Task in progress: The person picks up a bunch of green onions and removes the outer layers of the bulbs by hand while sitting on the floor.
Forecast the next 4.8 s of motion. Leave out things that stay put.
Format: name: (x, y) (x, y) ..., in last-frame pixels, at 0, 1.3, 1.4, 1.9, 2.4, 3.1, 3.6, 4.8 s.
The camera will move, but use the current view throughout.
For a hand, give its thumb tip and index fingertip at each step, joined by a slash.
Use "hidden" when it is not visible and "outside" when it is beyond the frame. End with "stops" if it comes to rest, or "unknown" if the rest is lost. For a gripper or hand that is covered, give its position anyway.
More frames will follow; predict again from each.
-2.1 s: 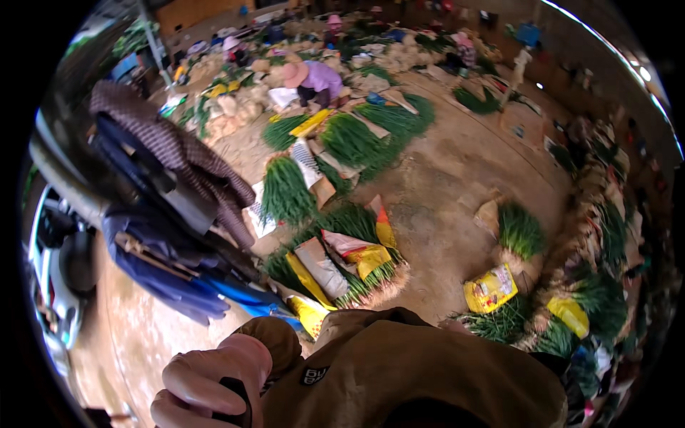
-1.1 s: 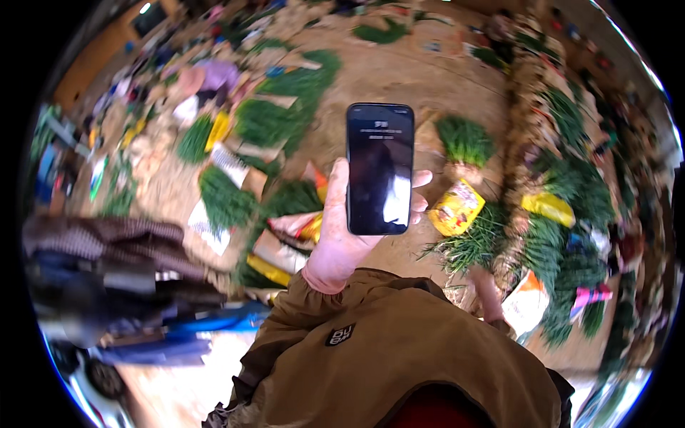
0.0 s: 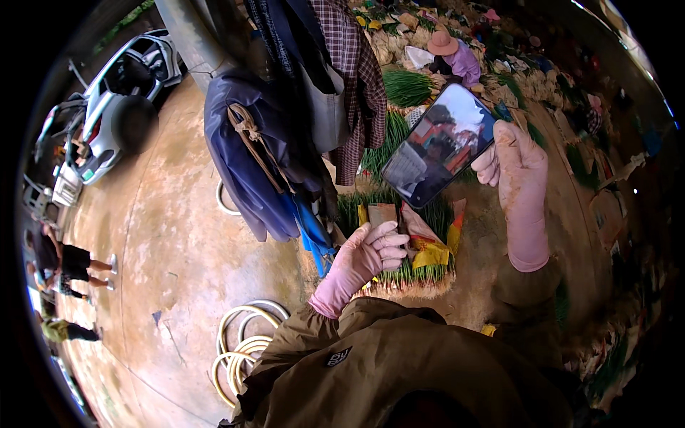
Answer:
left hand: (365, 224)/(394, 227) (409, 260)/(414, 265) (414, 262)/(417, 266) (464, 259)/(460, 265) (567, 350)/(562, 349) (542, 320)/(539, 317) (529, 317)/(527, 313) (496, 389)/(494, 388)
right hand: (494, 129)/(477, 129) (440, 327)/(439, 328) (441, 342)/(438, 344) (430, 390)/(428, 390) (414, 375)/(414, 371) (484, 422)/(482, 420) (511, 391)/(506, 396) (501, 391)/(496, 391)

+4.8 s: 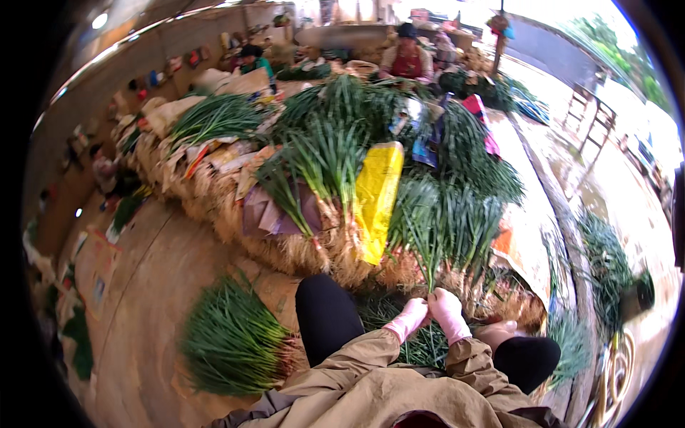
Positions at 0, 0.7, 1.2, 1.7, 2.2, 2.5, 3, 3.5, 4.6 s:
bunch of green onions: (430, 267) (412, 266) (389, 261) (361, 258) (376, 264) (377, 266) (418, 270) (418, 274) (424, 280)
left hand: (430, 301)/(433, 307) (415, 302)/(421, 309) (399, 282)/(406, 278) (389, 282)/(392, 277) (397, 285)/(399, 280) (399, 290)/(404, 288) (415, 290)/(425, 297) (432, 296)/(439, 304) (433, 301)/(438, 307)
right hand: (430, 293)/(435, 298) (414, 285)/(410, 294) (412, 339)/(412, 341) (405, 247)/(412, 255) (397, 249)/(405, 257) (397, 271)/(400, 277) (420, 319)/(423, 324) (441, 273)/(439, 278) (446, 272)/(446, 276)

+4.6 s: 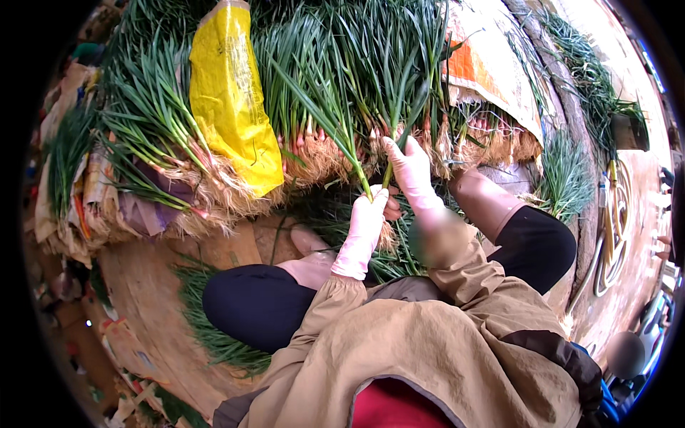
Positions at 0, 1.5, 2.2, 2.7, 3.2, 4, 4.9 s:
bunch of green onions: (359, 163) (349, 162) (356, 161) (322, 155) (343, 161) (336, 163) (314, 156)
left hand: (385, 188)/(395, 192) (378, 186)/(384, 189) (370, 189)/(388, 192) (355, 181)/(362, 206) (371, 182)/(377, 189) (358, 184)/(372, 194) (347, 181)/(364, 189)
right hand: (386, 139)/(388, 140) (372, 162)/(383, 162) (384, 184)/(371, 176) (415, 137)/(429, 141) (373, 162)/(378, 164) (395, 141)/(391, 147) (401, 98)/(412, 105)

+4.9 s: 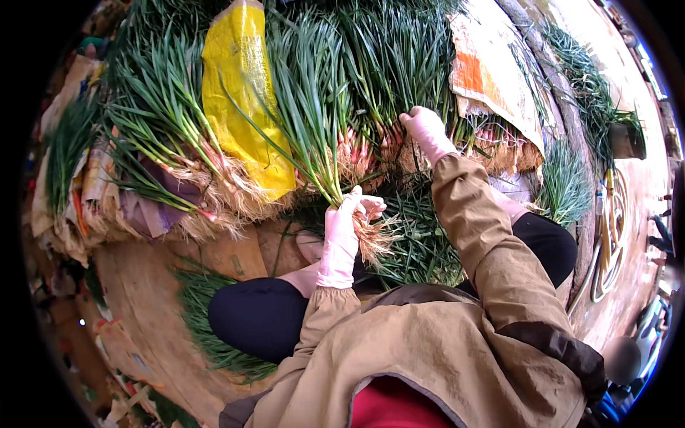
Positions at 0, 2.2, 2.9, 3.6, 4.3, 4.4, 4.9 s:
bunch of green onions: (321, 166) (312, 172) (333, 170) (337, 172) (333, 167) (323, 164) (304, 174)
left hand: (354, 191)/(370, 199) (345, 203)/(357, 189) (362, 196)/(365, 193) (360, 196)/(373, 193) (366, 194)/(371, 187) (358, 193)/(362, 182) (340, 193)/(344, 180)
right hand: (405, 111)/(415, 117) (390, 194)/(390, 196) (364, 181)/(366, 183) (372, 167)/(357, 185) (398, 142)/(391, 148) (477, 130)/(469, 125) (423, 130)/(435, 136)

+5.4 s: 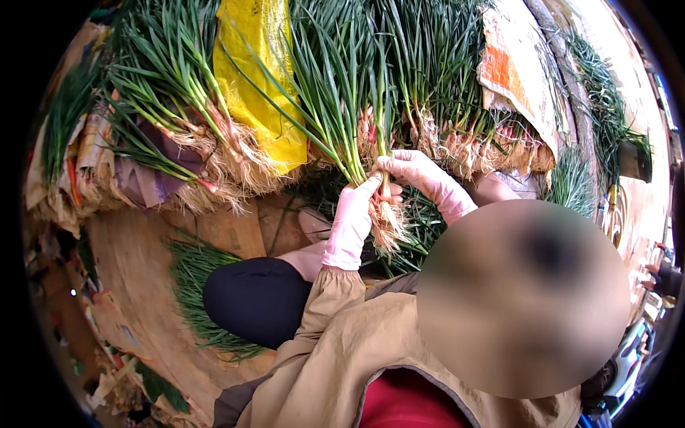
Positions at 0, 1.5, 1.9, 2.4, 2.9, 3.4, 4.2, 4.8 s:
bunch of green onions: (349, 150) (367, 152) (367, 144) (334, 147) (349, 143) (366, 150) (346, 145) (358, 145)
left hand: (376, 174)/(385, 176) (387, 187)/(403, 193) (369, 199)/(391, 193) (373, 178)/(378, 167) (378, 168)/(388, 169) (392, 185)/(396, 190) (379, 175)/(385, 162) (378, 181)/(392, 172)
right hand: (380, 162)/(374, 167) (387, 139)/(379, 148) (395, 193)/(393, 195) (415, 129)/(415, 127) (433, 180)/(433, 178) (388, 145)/(384, 152) (415, 89)/(421, 96) (415, 192)/(415, 193)

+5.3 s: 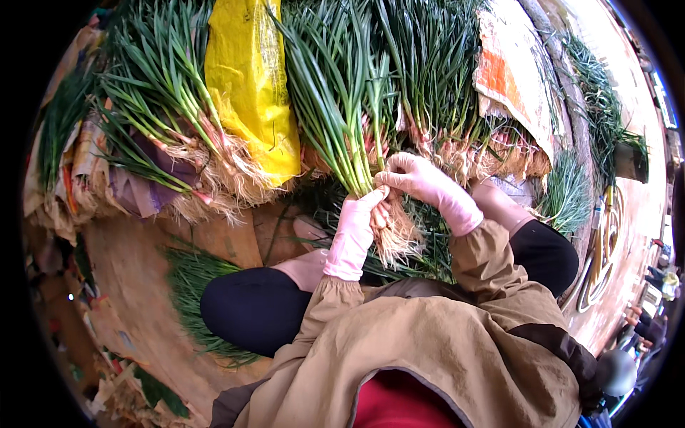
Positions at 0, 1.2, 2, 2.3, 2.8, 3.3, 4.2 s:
bunch of green onions: (352, 158) (359, 162) (369, 166) (362, 163) (352, 161) (361, 163) (358, 158)
left hand: (379, 194)/(382, 191) (385, 194)/(391, 189) (389, 197)/(402, 201) (381, 198)/(392, 189) (381, 191)/(386, 183) (388, 198)/(392, 192) (371, 206)/(389, 175)
right hand: (383, 166)/(388, 168) (387, 166)/(381, 165) (423, 147)/(424, 143) (423, 208)/(436, 211) (397, 163)/(396, 168) (386, 141)/(392, 148) (422, 205)/(433, 206)

